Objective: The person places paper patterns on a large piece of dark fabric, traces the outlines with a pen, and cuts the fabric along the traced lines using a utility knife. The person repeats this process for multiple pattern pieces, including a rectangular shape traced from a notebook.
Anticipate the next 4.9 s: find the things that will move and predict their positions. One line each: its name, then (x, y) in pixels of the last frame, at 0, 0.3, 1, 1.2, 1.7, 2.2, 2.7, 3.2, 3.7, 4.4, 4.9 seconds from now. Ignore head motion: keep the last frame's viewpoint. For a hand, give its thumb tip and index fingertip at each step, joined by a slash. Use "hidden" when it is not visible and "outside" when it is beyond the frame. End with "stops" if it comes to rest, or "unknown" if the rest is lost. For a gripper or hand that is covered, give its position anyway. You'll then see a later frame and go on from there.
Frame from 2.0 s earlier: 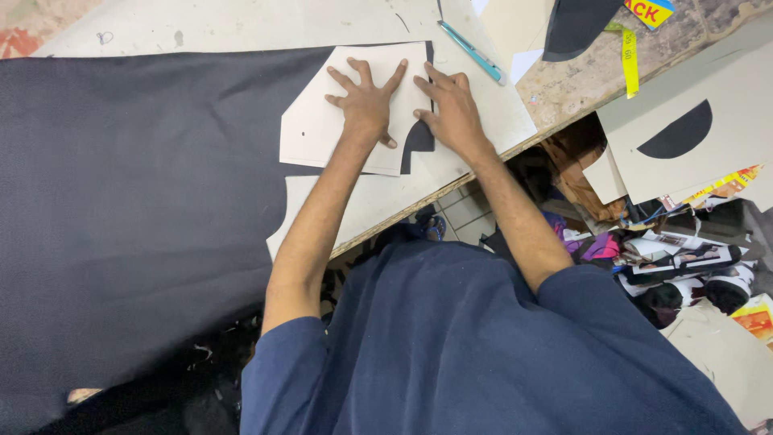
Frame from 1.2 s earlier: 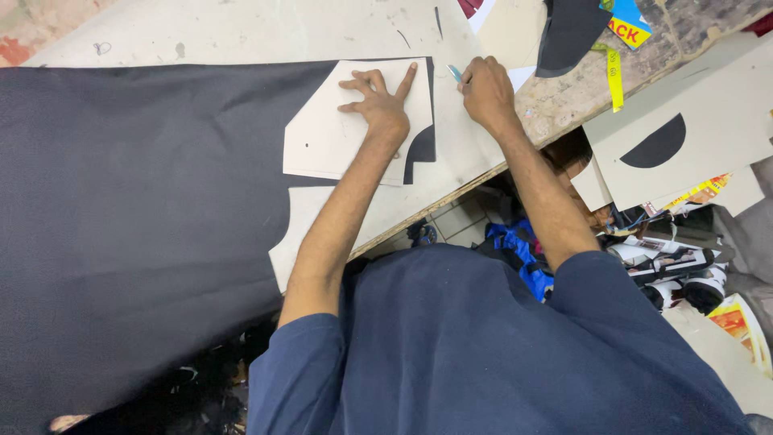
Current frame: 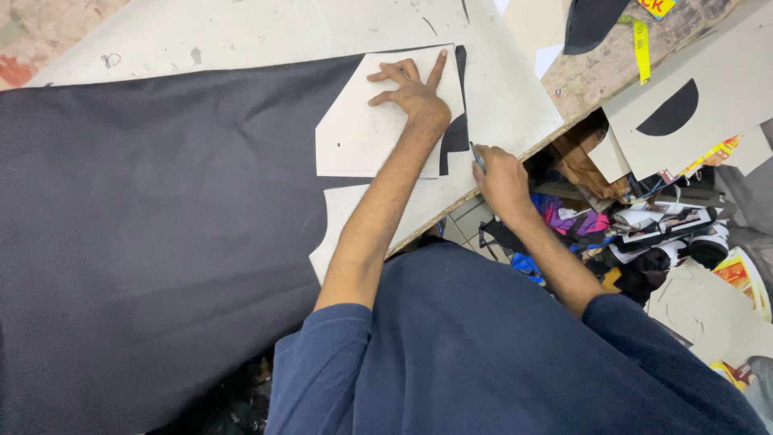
teal utility knife: (478, 158) (478, 65) (378, 44) (365, 47) (365, 45) (363, 49) (395, 29) (430, 8) (317, 110) outside (311, 120)
left hand: (433, 124)/(441, 50) (431, 114)/(442, 50) (405, 133)/(420, 63) (405, 150)/(416, 62) (402, 150)/(413, 63) (405, 154)/(413, 66) (405, 158)/(414, 70) (407, 151)/(394, 65) (424, 144)/(397, 95) (430, 142)/(397, 83) (427, 138)/(398, 100)
right hand: (474, 157)/(475, 142) (483, 79)/(482, 68) (383, 50)/(366, 39) (367, 52)/(350, 43) (366, 52)/(352, 44) (368, 55)/(355, 48) (421, 54)/(405, 49) (446, 13)/(432, 9) (319, 107)/(312, 105) outside/(389, 7) (320, 139)/(306, 148)

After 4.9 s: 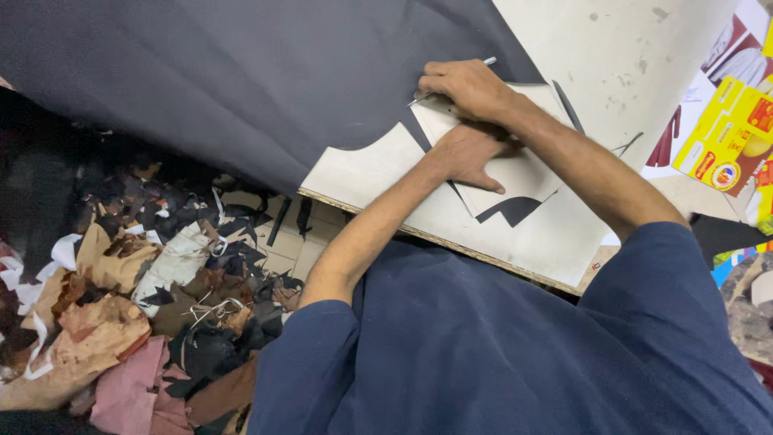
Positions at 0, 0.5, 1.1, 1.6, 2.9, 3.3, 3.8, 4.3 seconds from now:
teal utility knife: (459, 77) (485, 67) (527, 59) (482, 233) hidden (501, 260) (531, 242) (542, 197)
left hand: (501, 193)/(518, 147) (501, 197)/(532, 145) (499, 191)/(527, 136) (461, 171)/(526, 144) (452, 144)/(514, 172) (449, 141)/(512, 166) (473, 198)/(516, 169) (473, 215)/(517, 175)
right hand: (443, 97)/(428, 89) (461, 91)/(448, 86) (487, 68)/(481, 60) (480, 237)/(480, 223) (441, 180)/(445, 162) (485, 246)/(484, 230) (492, 245)/(490, 230) (498, 226)/(492, 217)

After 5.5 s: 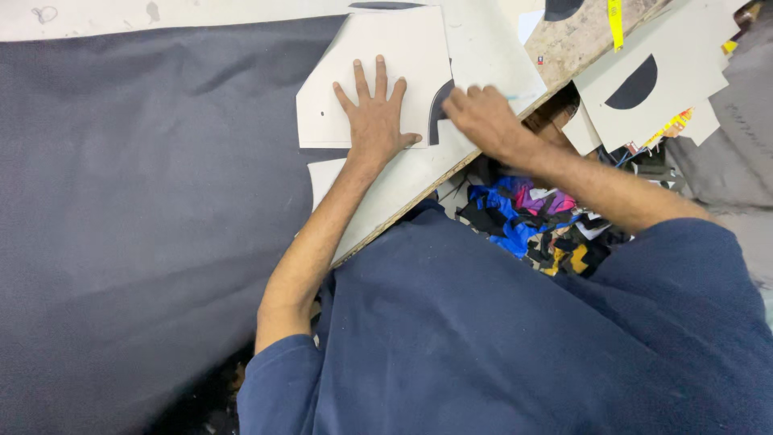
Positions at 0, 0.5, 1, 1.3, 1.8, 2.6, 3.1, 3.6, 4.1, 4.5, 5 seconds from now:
teal utility knife: (505, 99) (498, 63) (490, 24) stops
white paper pattern: (377, 82) (381, 78) (391, 74) outside (253, 36) outside outside outside outside outside (566, 141)
shaped dark fabric panel: hidden hidden hidden (375, 84) (358, 89) outside outside outside outside hidden hidden
left hand: (419, 144)/(403, 82) (381, 121)/(335, 47) (345, 79)/(323, 33) (223, 45)/(210, 40) (196, 45)/(167, 37) (204, 47)/(178, 42) (236, 37)/(218, 31) (246, 28)/(226, 20) (210, 33)/(176, 34) (272, 56)/(254, 49) (501, 209)/(485, 176)
right hand: (468, 108)/(464, 103) (459, 55)/(453, 26) (436, 72)/(427, 31) (422, 38)/(421, 9) (402, 48)/(398, 33) outside unknown

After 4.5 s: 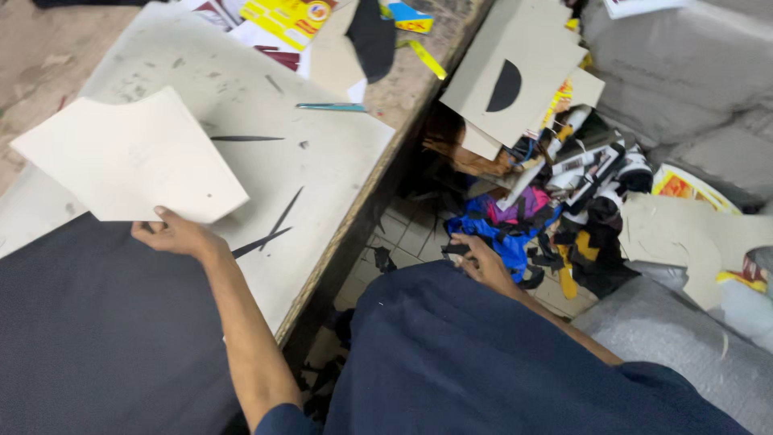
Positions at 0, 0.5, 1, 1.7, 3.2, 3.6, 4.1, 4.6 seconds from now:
white paper pattern: (133, 157) (483, 154) (492, 93) (492, 93) hidden hidden hidden hidden
large dark fabric sheet: (103, 338) (103, 338) (103, 338) (103, 338) (126, 432) (83, 387) outside outside
left hand: (162, 203)/(149, 204) (430, 237)/(408, 215) (283, 411)/(295, 387) outside outside outside outside outside
right hand: (458, 261)/(456, 233) (516, 152)/(527, 138) (452, 262)/(451, 260) (396, 321)/(386, 310) (330, 176)/(328, 179) (286, 110)/(275, 110) (105, 29)/(133, 25) (170, 41)/(197, 28)

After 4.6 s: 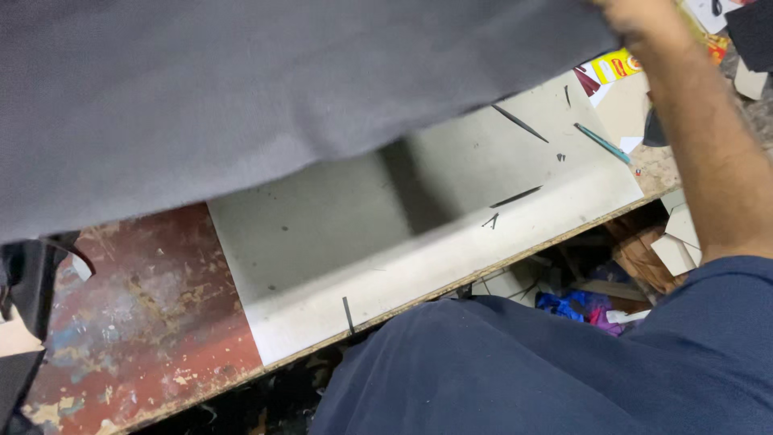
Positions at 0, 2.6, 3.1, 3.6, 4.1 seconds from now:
large dark fabric sheet: (254, 85) (403, 115) stops
left hand: (33, 289)/(28, 303) (309, 67)/(292, 39) (404, 65)/(396, 36) (371, 27)/outside unknown
right hand: (544, 29)/(566, 31) (410, 286)/(410, 247) (341, 330)/(319, 315) (378, 334)/(362, 313) (327, 332)/(323, 340)

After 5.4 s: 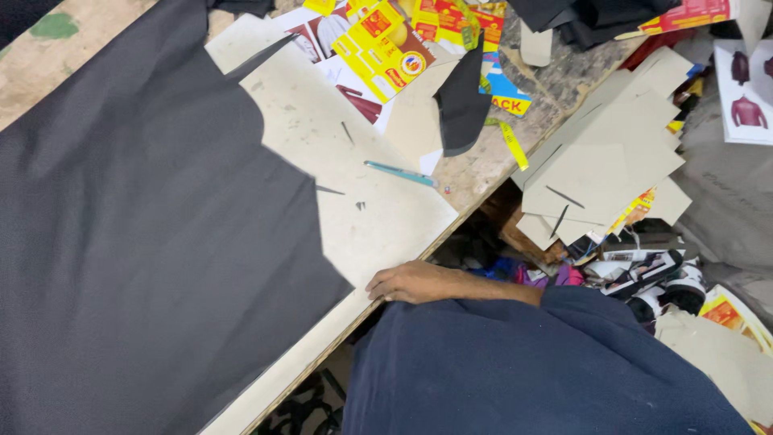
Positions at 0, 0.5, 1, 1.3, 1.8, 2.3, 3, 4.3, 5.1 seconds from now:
teal utility knife: (400, 173) (400, 173) (400, 173) (400, 173) (400, 173) (400, 173) (400, 173) (284, 232) (304, 222)
yellow printed cardboard rectangle: (384, 51) (384, 51) (384, 51) (381, 48) (280, 278) (283, 286) stops
right hand: (388, 299)/(372, 296) (433, 129)/(429, 99) (392, 92)/(416, 27) (410, 53)/(417, 18) (297, 239)/(269, 227) (298, 248)/(273, 236) (351, 292)/(346, 280) (252, 265)/(245, 266) (287, 253)/(272, 248)

